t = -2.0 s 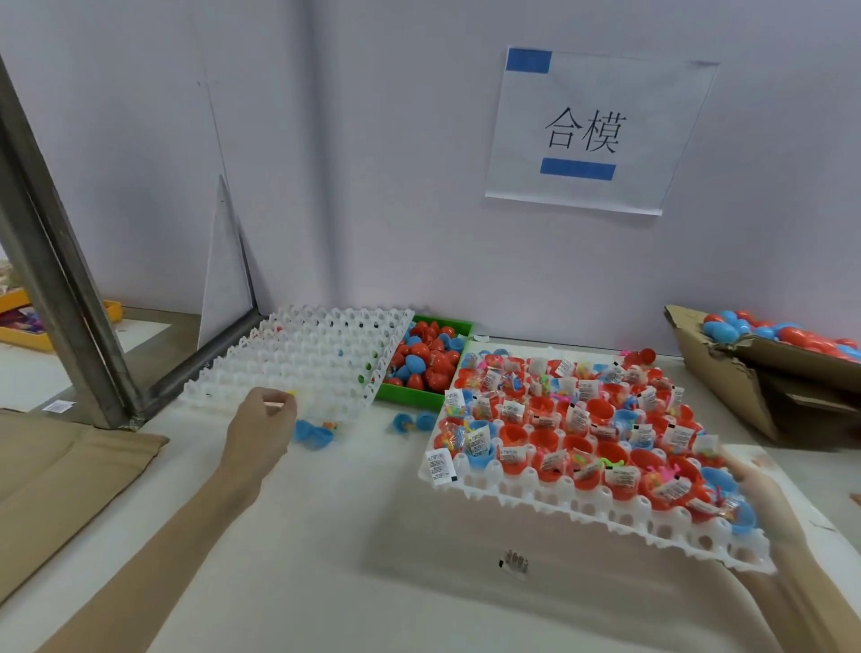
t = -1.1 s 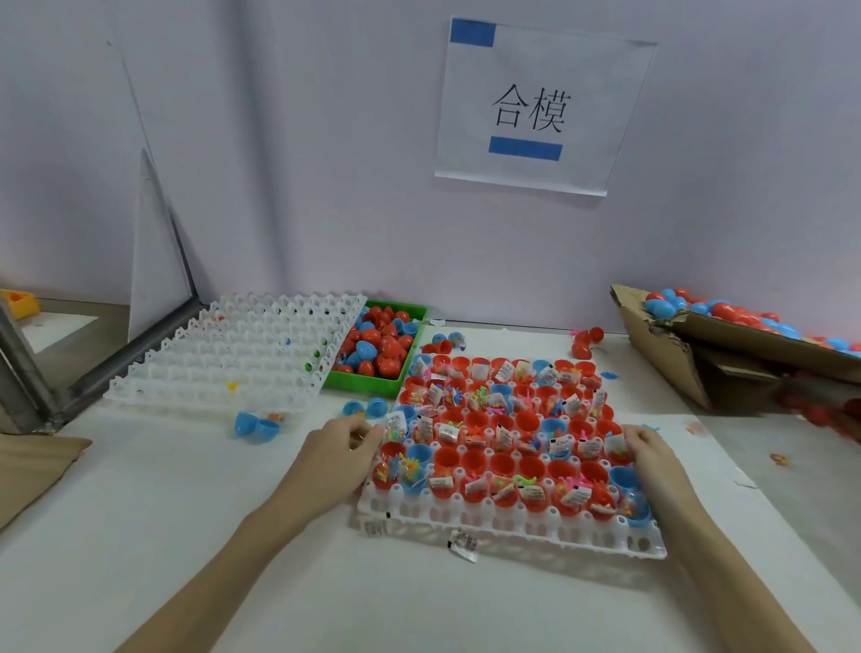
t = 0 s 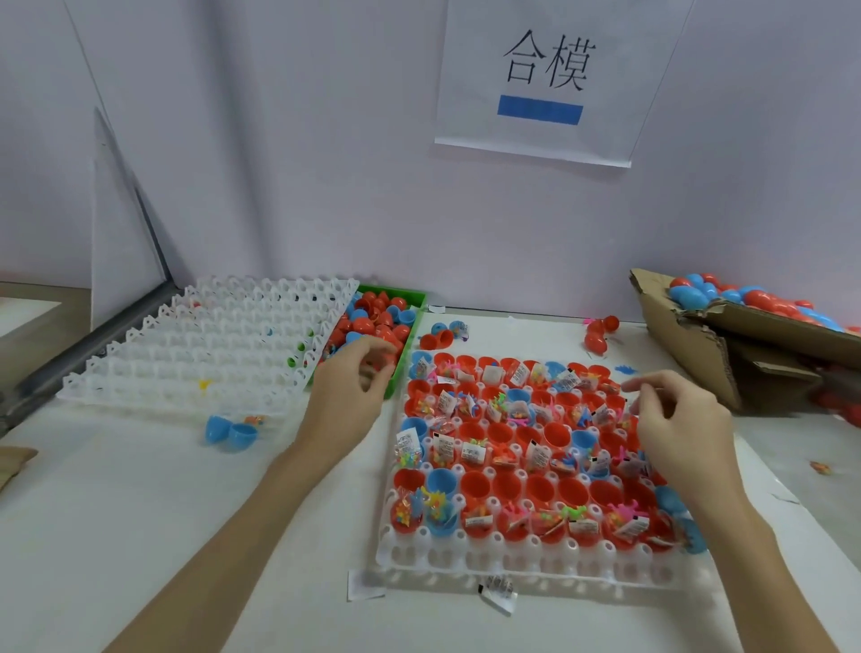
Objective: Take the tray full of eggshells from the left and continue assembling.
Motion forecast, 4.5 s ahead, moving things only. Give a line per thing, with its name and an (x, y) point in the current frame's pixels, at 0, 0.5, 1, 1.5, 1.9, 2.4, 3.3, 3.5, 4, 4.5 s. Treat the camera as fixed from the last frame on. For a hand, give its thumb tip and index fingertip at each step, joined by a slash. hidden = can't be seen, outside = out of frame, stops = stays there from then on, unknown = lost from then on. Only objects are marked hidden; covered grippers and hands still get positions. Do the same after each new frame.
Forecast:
blue plastic eggshell: (420, 365) (420, 365) (420, 365) (428, 361) (426, 361) (422, 354) (418, 349) (434, 381) (451, 403) (461, 390)
left hand: (388, 367)/(395, 352) (418, 372)/(428, 363) (411, 374)/(429, 366) (424, 371)/(428, 370) (427, 374)/(419, 365) (433, 373)/(438, 351) (419, 340)/(415, 335) (430, 368)/(432, 363) (443, 395)/(443, 392) (459, 392)/(468, 372)
right hand: (645, 389)/(624, 385) (624, 393)/(602, 390) (626, 392)/(606, 389) (626, 391)/(604, 387) (627, 391)/(606, 388) (629, 390)/(609, 386) (631, 376)/(608, 372) (509, 382)/(497, 348) (454, 406)/(442, 374) (481, 391)/(473, 382)

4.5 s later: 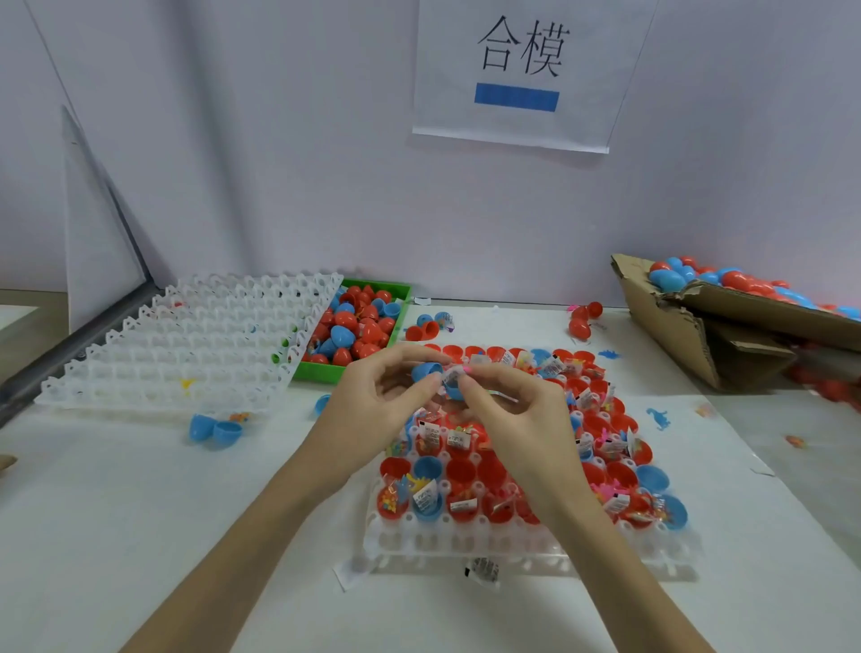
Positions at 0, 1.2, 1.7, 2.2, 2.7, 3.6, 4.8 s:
left hand: (441, 381)/(449, 360) (454, 387)/(453, 362) (431, 378)/(425, 366) (432, 383)/(439, 372) (441, 389)/(430, 356) (442, 395)/(437, 346) (456, 404)/(437, 333)
right hand: (462, 379)/(454, 370) (470, 380)/(462, 358) (459, 390)/(444, 352) (453, 389)/(446, 361) (454, 388)/(448, 359) (458, 382)/(452, 355) (462, 381)/(457, 371)

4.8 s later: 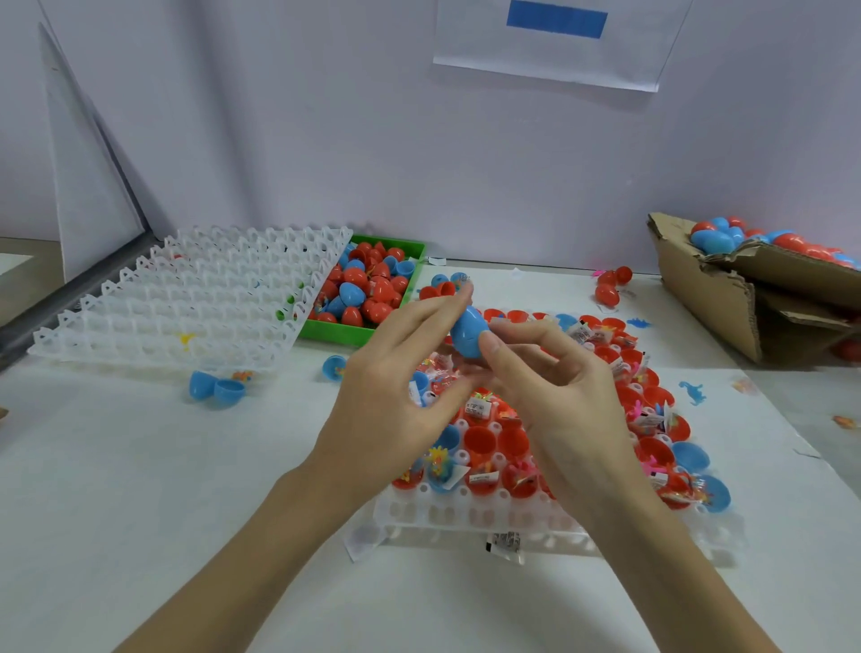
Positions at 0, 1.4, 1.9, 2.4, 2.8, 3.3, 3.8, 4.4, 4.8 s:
blue plastic eggshell: (470, 333) (476, 331) (466, 332) (457, 342) (479, 335) (477, 333) (477, 335) (479, 341) (468, 352)
left hand: (480, 368)/(460, 286) (475, 348)/(490, 303) (476, 351)/(462, 298) (476, 364)/(448, 309) (464, 347)/(474, 300) (455, 349)/(452, 301) (460, 350)/(462, 301) (461, 357)/(466, 310) (480, 373)/(467, 320)
right hand: (488, 342)/(482, 331) (498, 343)/(469, 324) (492, 340)/(453, 327) (472, 350)/(435, 343) (486, 343)/(461, 318) (485, 342)/(460, 325) (486, 344)/(458, 323) (486, 348)/(455, 332) (474, 347)/(446, 341)

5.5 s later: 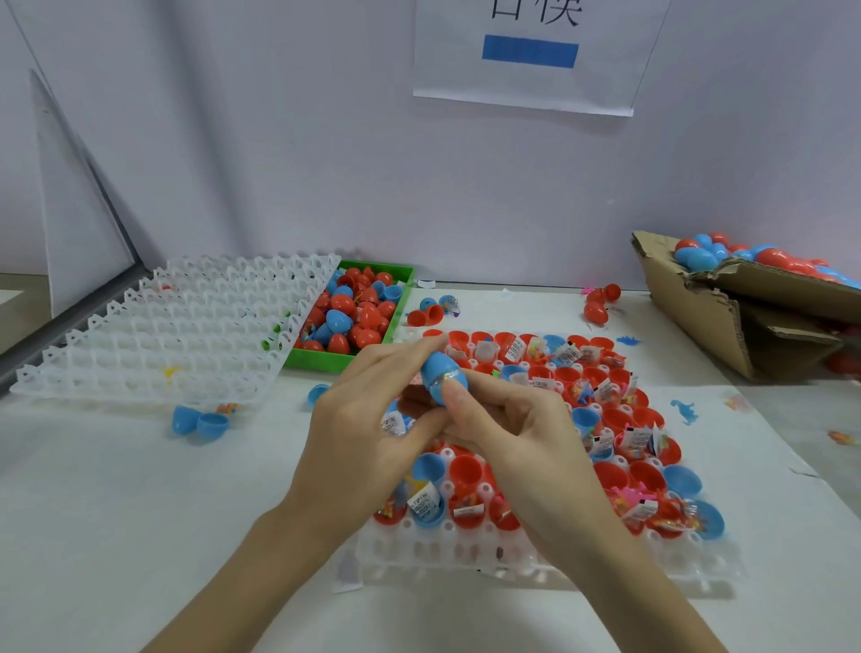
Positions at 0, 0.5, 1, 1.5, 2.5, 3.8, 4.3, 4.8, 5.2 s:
blue plastic eggshell: (444, 377) (446, 384) (447, 383) (446, 381) (451, 382) (467, 358) (464, 364) (447, 372) (444, 386)
left hand: (450, 402)/(437, 337) (442, 398)/(432, 349) (452, 408)/(434, 348) (464, 406)/(443, 347) (457, 409)/(437, 336) (451, 388)/(450, 326) (452, 391)/(448, 330) (467, 405)/(438, 343) (438, 391)/(433, 349)
right hand: (449, 384)/(423, 366) (440, 386)/(419, 380) (445, 383)/(431, 366) (445, 382)/(431, 365) (449, 391)/(433, 375) (496, 374)/(492, 325) (489, 385)/(482, 337) (461, 386)/(460, 350) (439, 405)/(447, 374)

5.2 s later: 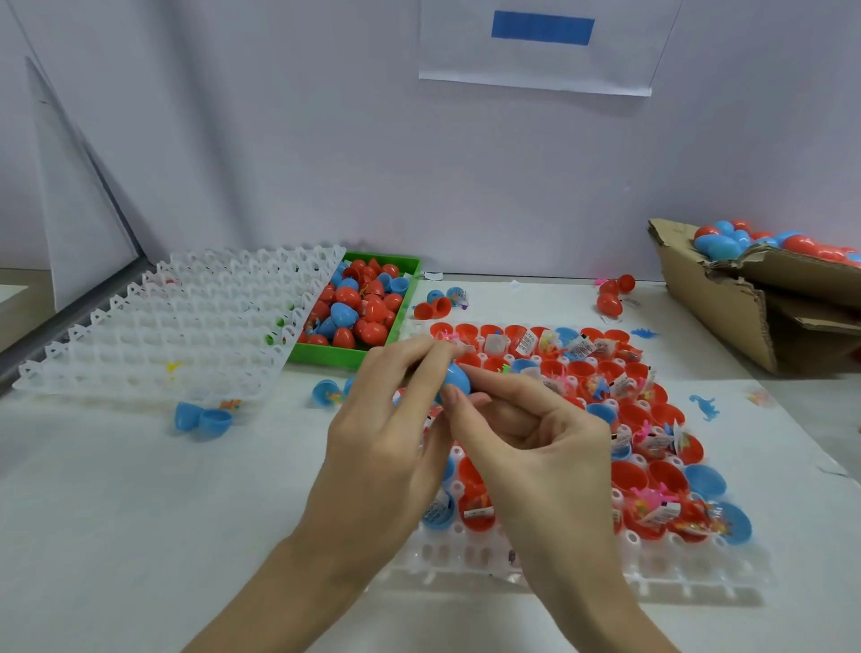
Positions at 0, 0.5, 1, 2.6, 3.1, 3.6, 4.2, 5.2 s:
blue plastic eggshell: (453, 382) (448, 381) (456, 369) (450, 375) (457, 377) (532, 299) hidden hidden
left hand: (447, 387)/(442, 343) (446, 379)/(446, 345) (461, 373)/(479, 338) (430, 347)/(477, 380) (456, 366)/(470, 382) (386, 319)/(397, 324) (375, 330)/(398, 362) (387, 352)/(383, 343)
right hand: (448, 403)/(457, 370) (465, 386)/(457, 376) (480, 361)/(425, 359) unknown

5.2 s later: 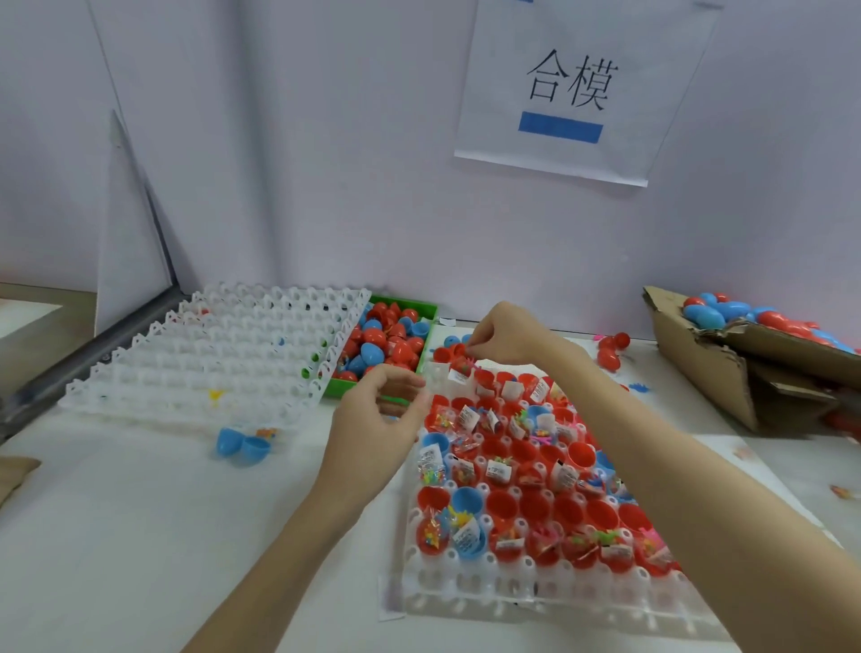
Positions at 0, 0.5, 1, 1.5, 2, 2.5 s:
red plastic eggshell: (460, 369) (457, 396) (459, 401) (469, 401) (474, 395) (472, 390)
left hand: (426, 393)/(423, 385) (456, 401)/(454, 388) (453, 407)/(450, 392) (457, 412)/(468, 394) (467, 407)/(463, 386) (452, 391)/(455, 381)
right hand: (467, 348)/(468, 349) (471, 382)/(466, 394) (463, 393)/(472, 376) (485, 386)/(476, 380) (481, 382)/(478, 375) (484, 378)/(470, 368)

